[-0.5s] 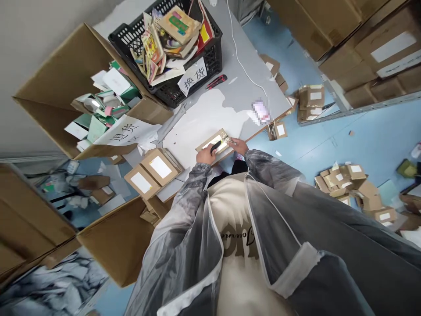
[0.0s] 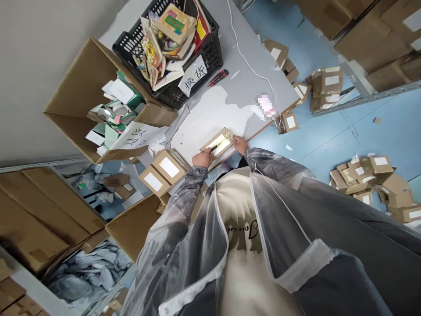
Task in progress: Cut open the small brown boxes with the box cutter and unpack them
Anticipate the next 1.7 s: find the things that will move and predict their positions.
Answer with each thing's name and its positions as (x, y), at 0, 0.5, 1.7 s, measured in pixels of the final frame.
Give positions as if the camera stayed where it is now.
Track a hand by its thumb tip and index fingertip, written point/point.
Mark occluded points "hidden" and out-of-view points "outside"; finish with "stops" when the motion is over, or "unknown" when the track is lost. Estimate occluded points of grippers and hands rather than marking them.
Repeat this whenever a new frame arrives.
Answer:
black and yellow box cutter: (212, 149) (204, 161) (198, 157)
left hand: (210, 155)/(209, 151) (202, 167)/(203, 164) (199, 159)/(202, 163)

